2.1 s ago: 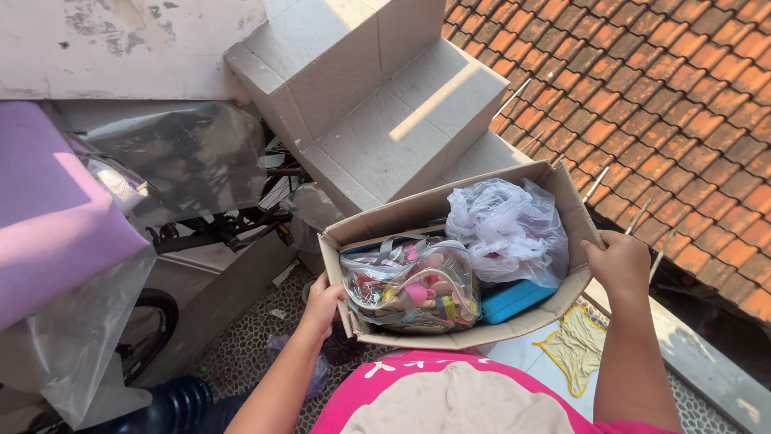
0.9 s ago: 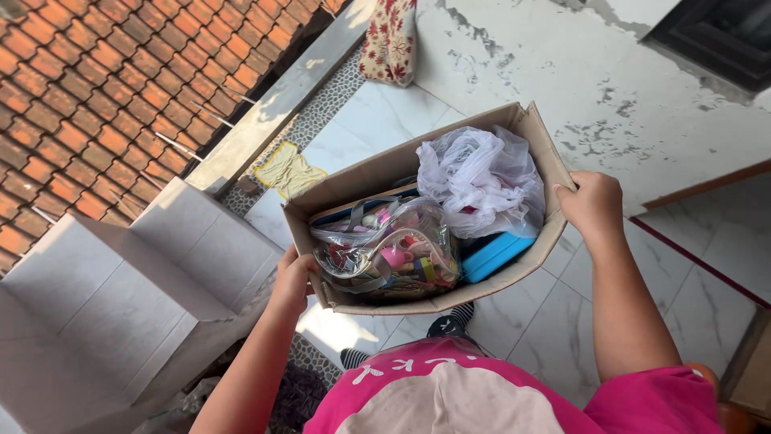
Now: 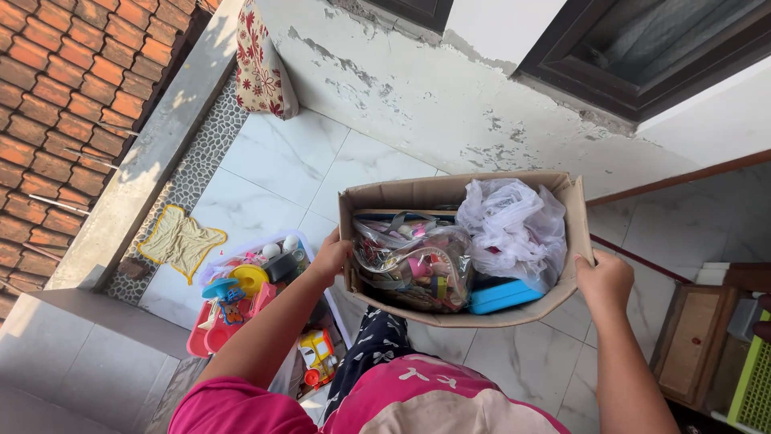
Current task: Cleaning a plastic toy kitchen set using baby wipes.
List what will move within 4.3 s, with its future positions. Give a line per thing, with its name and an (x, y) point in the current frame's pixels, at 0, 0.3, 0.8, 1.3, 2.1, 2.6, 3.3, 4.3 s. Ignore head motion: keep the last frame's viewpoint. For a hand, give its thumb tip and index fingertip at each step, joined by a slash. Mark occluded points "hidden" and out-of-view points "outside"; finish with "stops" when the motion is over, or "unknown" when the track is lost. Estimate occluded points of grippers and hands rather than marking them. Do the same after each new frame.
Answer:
open cardboard box: (461, 250) (472, 219) (487, 178) (492, 174) (477, 212) stops
lilac plastic toy bin: (275, 319) (275, 319) (275, 319) (275, 319) (275, 319) (370, 355) (374, 360) (375, 347)
white mesh bag of balls: hidden (325, 319) (325, 319) (325, 319) (325, 319) outside outside outside
black toy dumbbell: (287, 268) (287, 268) (287, 268) (287, 268) (287, 268) (390, 376) (391, 381) (395, 376)
crumpled pale lilac plastic bag: (512, 231) (521, 182) (526, 142) (527, 150) (513, 221) hidden hidden hidden
pink and cream toy house: (223, 325) (223, 325) (223, 325) (223, 325) (223, 325) (327, 380) (327, 388) (328, 376)
left hand: (349, 250)/(356, 228) (377, 199)/(379, 170) (408, 150)/(403, 123) (426, 143)/(408, 117) (396, 389)/(383, 389) outside outside outside
right hand: (577, 256)/(583, 258) (569, 222)/(574, 226) (559, 189)/(562, 190) (552, 200)/(570, 195) (432, 300)/(410, 282) (372, 325)/(360, 310) (328, 312)/(331, 292) (326, 301)/(332, 295)

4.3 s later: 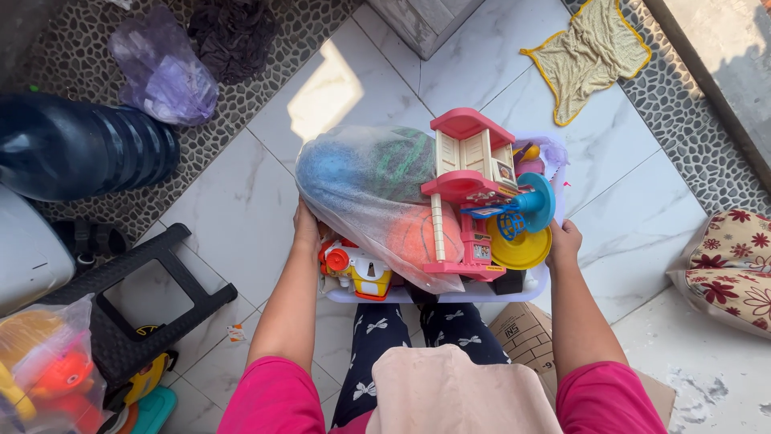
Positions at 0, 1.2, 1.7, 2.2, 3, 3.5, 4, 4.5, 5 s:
lilac plastic toy bin: (443, 219) (479, 137) outside outside outside outside outside stops
white mesh bag of balls: (376, 203) (362, 99) outside outside outside outside outside outside outside
black toy dumbbell: (470, 287) (530, 190) (522, 12) outside outside outside outside stops
pink and cream toy house: (470, 190) (516, 39) outside outside outside outside outside outside outside
left hand: (298, 189)/(316, 194) (219, 130)/(263, 115) outside outside outside outside outside outside outside
right hand: (548, 215)/(548, 221) outside/(694, 63) outside outside outside outside outside outside outside

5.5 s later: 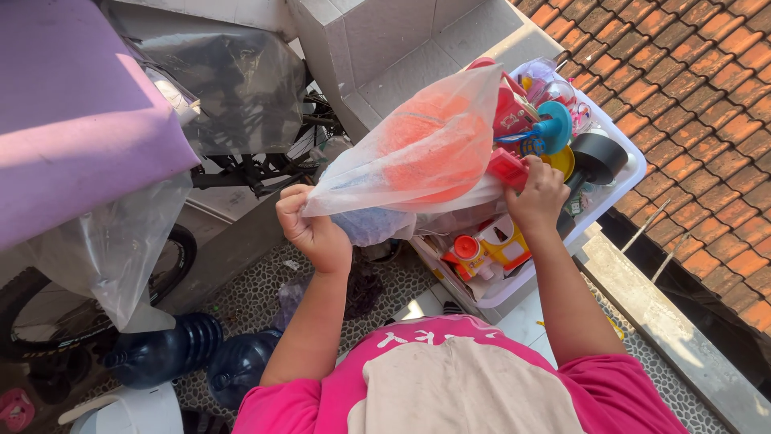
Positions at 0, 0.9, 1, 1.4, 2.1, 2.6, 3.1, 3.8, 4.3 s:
white mesh bag of balls: (410, 157) (341, 191) (337, 196) (313, 215) (291, 258) (329, 281) (373, 345) outside outside
pink and cream toy house: (506, 121) (476, 117) stops
left hand: (320, 193)/(311, 203) (253, 224)/(252, 223) (251, 231)/(251, 229) (243, 258)/(251, 250) (260, 244)/(281, 224) (262, 250)/(261, 253) (400, 336)/(399, 327) (487, 409)/(489, 406) (454, 426)/(461, 425)
right hand: (506, 186)/(526, 158) (450, 163)/(449, 162) (442, 159)/(442, 157) (368, 127)/(367, 126) (346, 252)/(340, 207) (348, 287)/(344, 267) (420, 336)/(413, 327) (505, 407)/(504, 376) outside

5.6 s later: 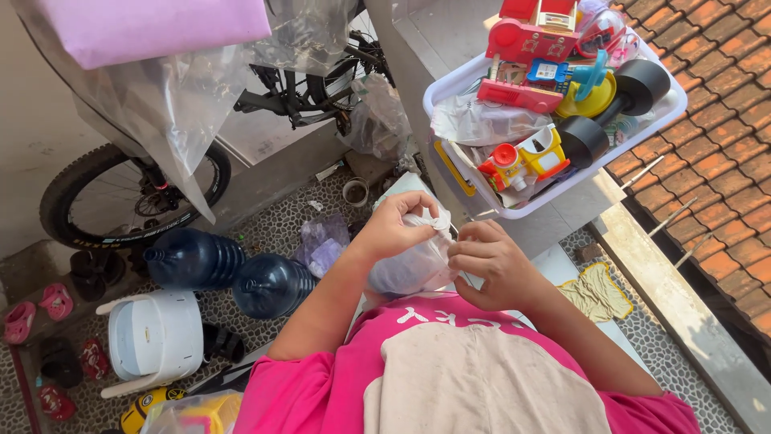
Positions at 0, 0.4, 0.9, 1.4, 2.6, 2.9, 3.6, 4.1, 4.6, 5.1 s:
white mesh bag of balls: (410, 251) (443, 238) (465, 235) (445, 255) (424, 234) (419, 225) (455, 217) (508, 208) (516, 208) (490, 216)
black toy dumbbell: (612, 112) (612, 112) (612, 112) (612, 112) (612, 112) (612, 112) (612, 112) (613, 110) (651, 128) (544, 217)
left hand: (431, 228)/(431, 218) (435, 205)/(431, 195) (434, 203)/(457, 191) (431, 226)/(456, 187) (383, 222)/(401, 169) (352, 211)/(354, 152) (449, 213)/(455, 154) (493, 202)/(488, 142) (499, 206)/(490, 148) (502, 227)/(494, 165)
right hand: (460, 277)/(455, 268) (510, 244)/(521, 246) (507, 259)/(521, 209) (509, 211)/(512, 192) (446, 263)/(474, 191) (455, 305)/(446, 202) (578, 157)/(598, 133) (567, 156)/(594, 120) (706, 170)/(698, 119) (586, 212)/(536, 184)

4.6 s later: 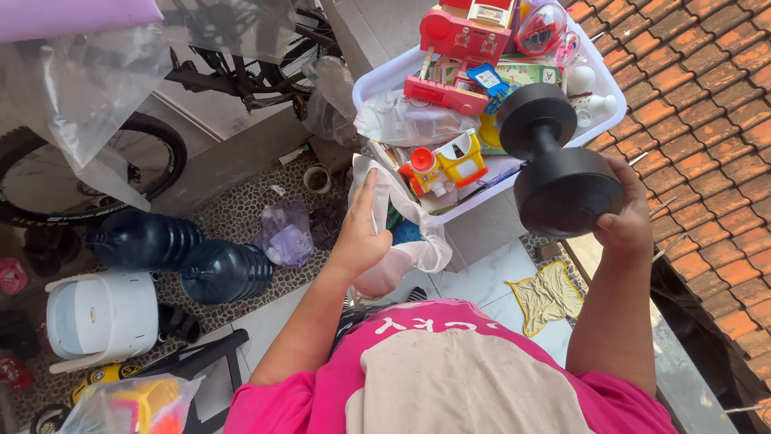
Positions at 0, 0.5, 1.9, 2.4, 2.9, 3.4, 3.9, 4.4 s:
white mesh bag of balls: (398, 235) (360, 244) (281, 315) (425, 407) outside outside outside outside
black toy dumbbell: (552, 157) (430, 247) (240, 303) (403, 394) outside outside outside outside
left hand: (381, 231)/(374, 167) (374, 258)/(367, 189) (218, 311)/(226, 241) (360, 385)/(409, 330) outside outside outside outside
right hand: (593, 214)/(599, 153) (467, 247)/(434, 207) (335, 357)/(359, 302) outside outside outside outside outside

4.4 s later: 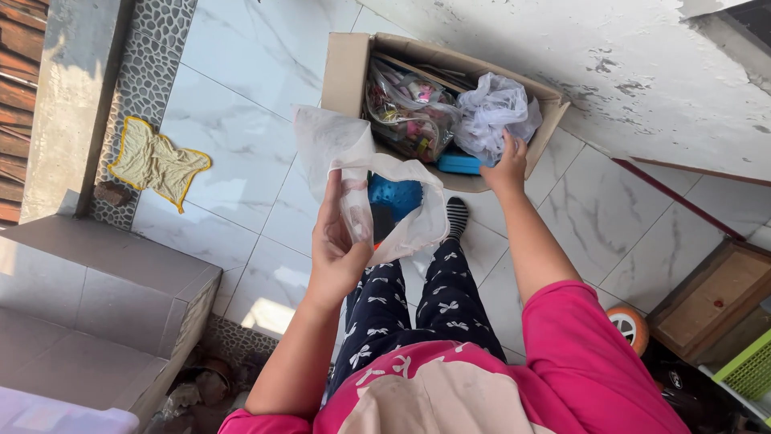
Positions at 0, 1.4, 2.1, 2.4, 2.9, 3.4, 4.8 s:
white mesh bag of balls: (376, 193) (369, 197) (362, 197) (357, 192) (372, 186) (489, 91) (477, 98)
crumpled pale lilac plastic bag: (496, 117) (641, 163) (525, 136) (483, 140) (489, 155) (489, 155) hidden
left hand: (362, 242)/(335, 168) (363, 244)/(331, 174) (358, 250)/(333, 179) (355, 248)/(331, 177) (380, 250)/(359, 167) (491, 185)/(472, 105) (489, 178)/(476, 148)
right hand: (480, 169)/(506, 128) (664, 197)/(676, 182) (533, 169)/(539, 159) (465, 188)/(473, 152) (443, 202)/(444, 193) (519, 107)/(523, 104) (500, 148)/(528, 113)

